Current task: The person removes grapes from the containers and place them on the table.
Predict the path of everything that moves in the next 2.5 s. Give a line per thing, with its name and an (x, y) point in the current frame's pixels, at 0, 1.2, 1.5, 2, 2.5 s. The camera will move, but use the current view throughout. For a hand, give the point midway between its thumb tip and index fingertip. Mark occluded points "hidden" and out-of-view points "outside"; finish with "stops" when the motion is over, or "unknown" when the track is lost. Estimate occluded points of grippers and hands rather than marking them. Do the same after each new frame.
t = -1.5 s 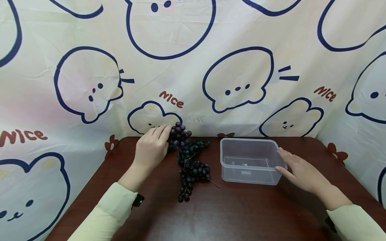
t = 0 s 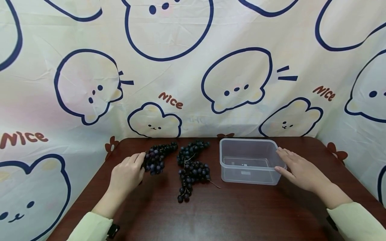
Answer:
bunch of dark purple grapes: (153, 163) (152, 176) (148, 178) stops
left hand: (139, 159) (135, 174) (132, 176) stops

